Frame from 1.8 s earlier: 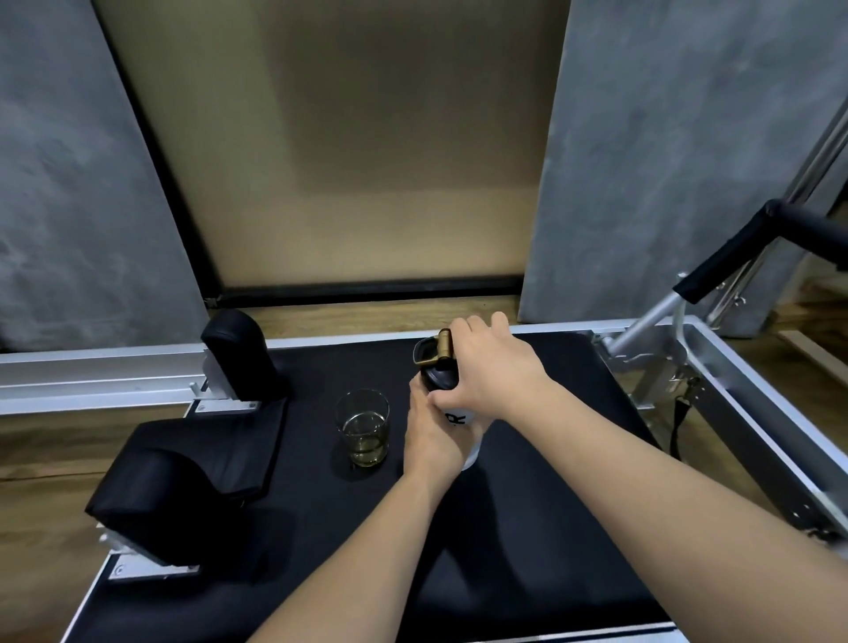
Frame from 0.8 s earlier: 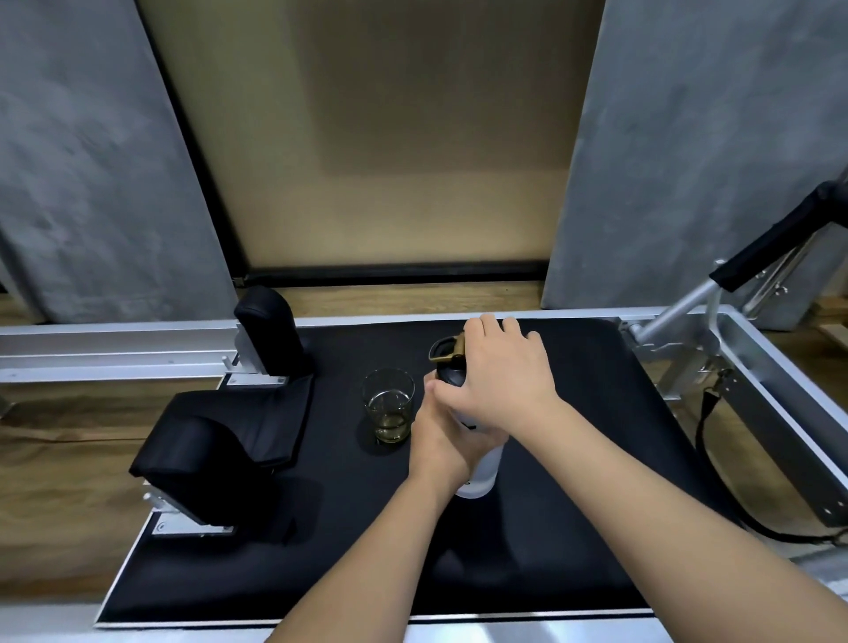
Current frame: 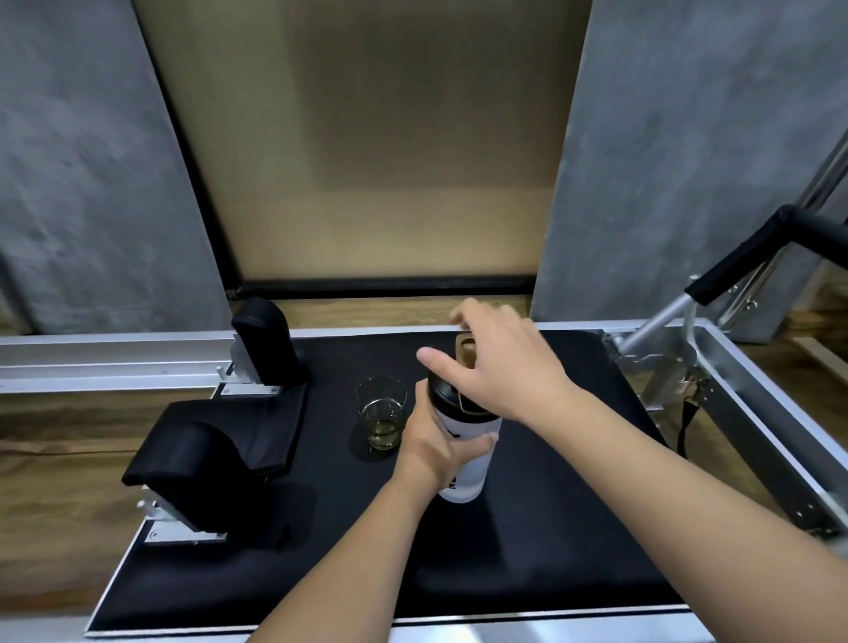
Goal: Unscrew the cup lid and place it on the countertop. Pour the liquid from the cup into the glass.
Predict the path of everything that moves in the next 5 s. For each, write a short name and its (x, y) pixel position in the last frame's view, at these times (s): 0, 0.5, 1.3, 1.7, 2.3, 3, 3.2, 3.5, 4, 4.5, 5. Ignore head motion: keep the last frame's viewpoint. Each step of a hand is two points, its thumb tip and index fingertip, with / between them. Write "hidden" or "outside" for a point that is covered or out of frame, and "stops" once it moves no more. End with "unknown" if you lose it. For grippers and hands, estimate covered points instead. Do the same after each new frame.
black cup lid with gold flip cap: (466, 382) (467, 387) (465, 394) (466, 399) (465, 395) (466, 397) (467, 387) (465, 385) (468, 360) (544, 391) (530, 436)
right hand: (420, 357)/(455, 346) (441, 399)/(434, 376) (460, 397)/(445, 366) (424, 400)/(415, 403) (454, 370)/(485, 387) (421, 370)/(457, 385) (428, 376)/(471, 346) (440, 423)/(461, 366) (440, 396)/(443, 337) (550, 372)/(547, 378) (540, 417)/(542, 428)

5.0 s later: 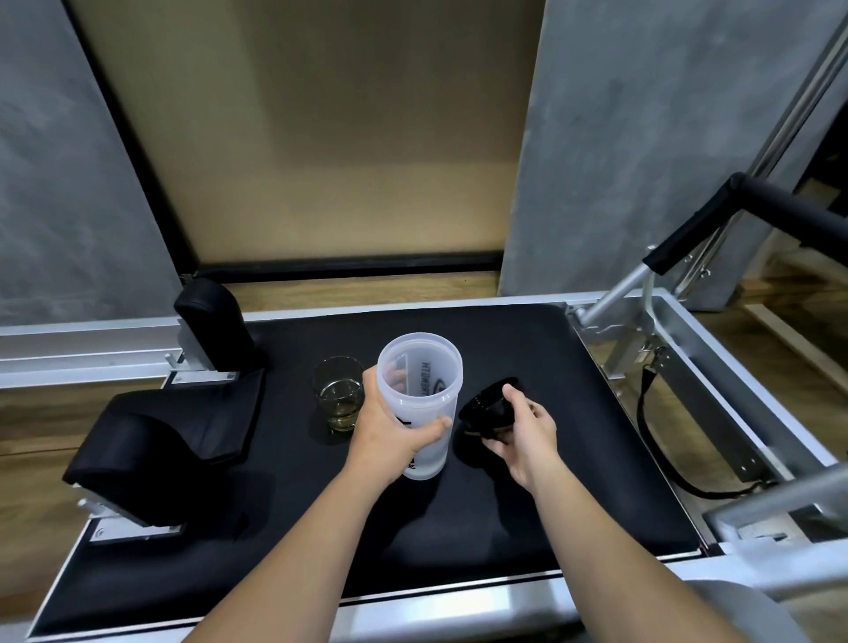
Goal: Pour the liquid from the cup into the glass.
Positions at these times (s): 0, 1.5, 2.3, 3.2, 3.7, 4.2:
translucent plastic shaker cup: (421, 410) (426, 416) (401, 406) stops
black cup lid with gold flip cap: (490, 410) (456, 465) stops
left hand: (448, 426)/(403, 373) (446, 403)/(400, 369) (402, 397)/(388, 392) (382, 390)/(387, 395) stops
right hand: (499, 390)/(503, 401) (407, 472)/(434, 388) (384, 447)/(415, 373) (382, 441)/(410, 378) stops

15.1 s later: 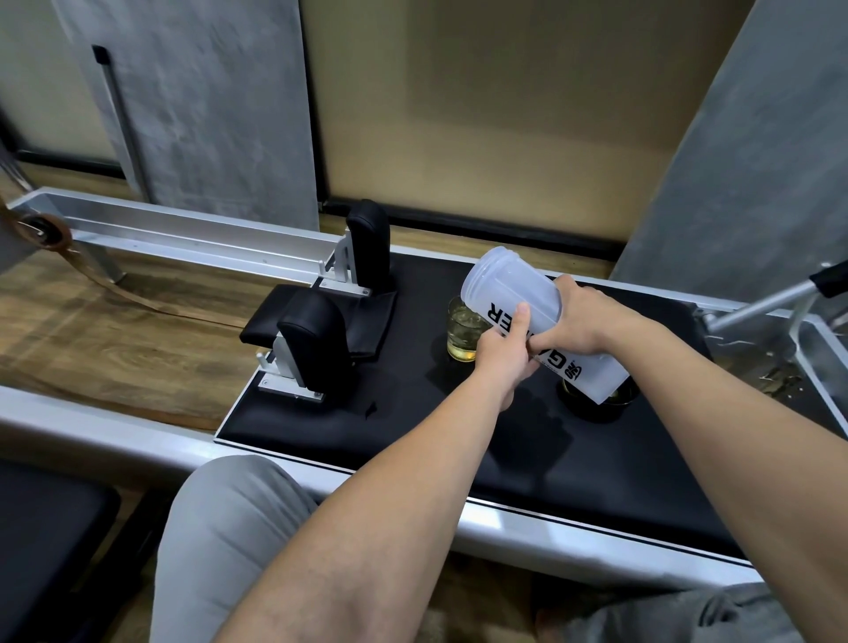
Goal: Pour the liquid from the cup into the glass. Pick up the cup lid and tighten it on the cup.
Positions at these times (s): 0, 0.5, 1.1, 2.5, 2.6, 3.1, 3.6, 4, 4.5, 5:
translucent plastic shaker cup: (541, 322) (541, 322) (544, 321) (543, 326) (545, 331) (557, 329) (559, 345) (561, 351) stops
black cup lid with gold flip cap: (602, 404) (602, 404) (602, 404) (602, 404) (602, 404) (602, 404) (602, 404) (602, 404) (628, 370) (625, 367)
left hand: (524, 306)/(533, 329) (522, 306)/(533, 332) (525, 304)/(533, 329) (561, 322)/(525, 309) (565, 331)/(526, 311) (575, 350)/(527, 307) (580, 365)/(532, 312) (579, 371)/(534, 316) (570, 376)/(542, 324) (570, 378)/(541, 326)
right hand: (523, 351)/(552, 310) (524, 351)/(555, 309) (525, 350)/(556, 309) (526, 353)/(558, 307) (529, 356)/(562, 312) (539, 365)/(543, 307) (543, 387)/(565, 338) (556, 405)/(583, 348) (580, 402)/(625, 348) (568, 400)/(617, 348)

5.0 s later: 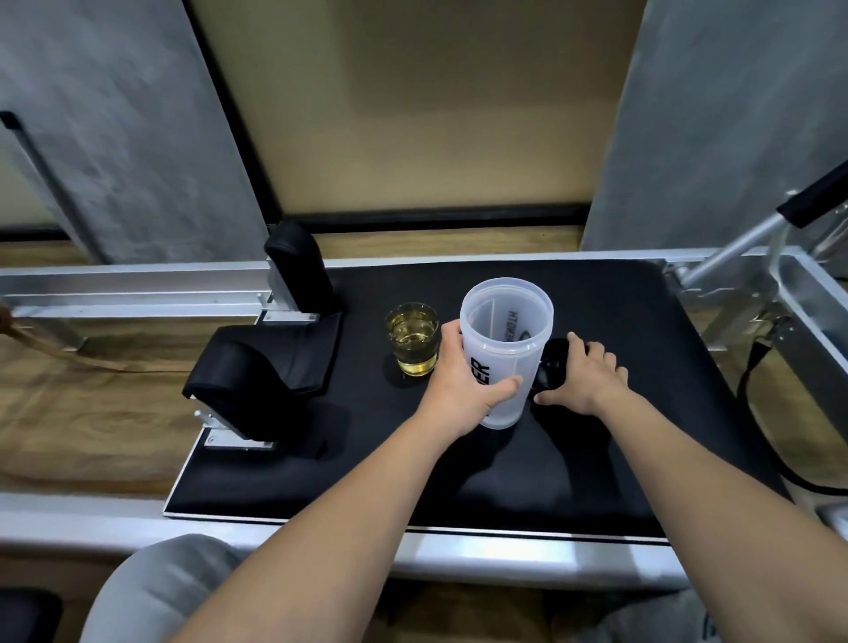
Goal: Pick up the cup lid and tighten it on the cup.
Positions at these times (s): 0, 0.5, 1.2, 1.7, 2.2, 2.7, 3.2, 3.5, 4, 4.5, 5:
translucent plastic shaker cup: (504, 357) (504, 357) (504, 361) (504, 366) (506, 382) (505, 383) (506, 381) (504, 374) (503, 378) stops
black cup lid with gold flip cap: (563, 366) (563, 370) (575, 206) (524, 260) (515, 309) (515, 313) (510, 310) (510, 310) (511, 309) (507, 306) (502, 309)
left hand: (515, 383)/(476, 330) (516, 384)/(475, 329) (543, 352)/(467, 275) (545, 347)/(473, 296) (543, 359)/(476, 301) (525, 360)/(478, 310) (512, 330)/(488, 318) (527, 336)/(479, 313) (502, 306)/(480, 316) (487, 303)/(483, 309) (472, 306)/(491, 317)
right hand: (530, 398)/(576, 330) (539, 395)/(578, 334) (517, 245)/(585, 174) (485, 278)/(539, 232) (487, 338)/(546, 288) (488, 344)/(546, 281) (458, 317)/(504, 252) (461, 301)/(537, 262) (456, 317)/(524, 278) (460, 332)/(504, 281) (462, 333)/(482, 267)

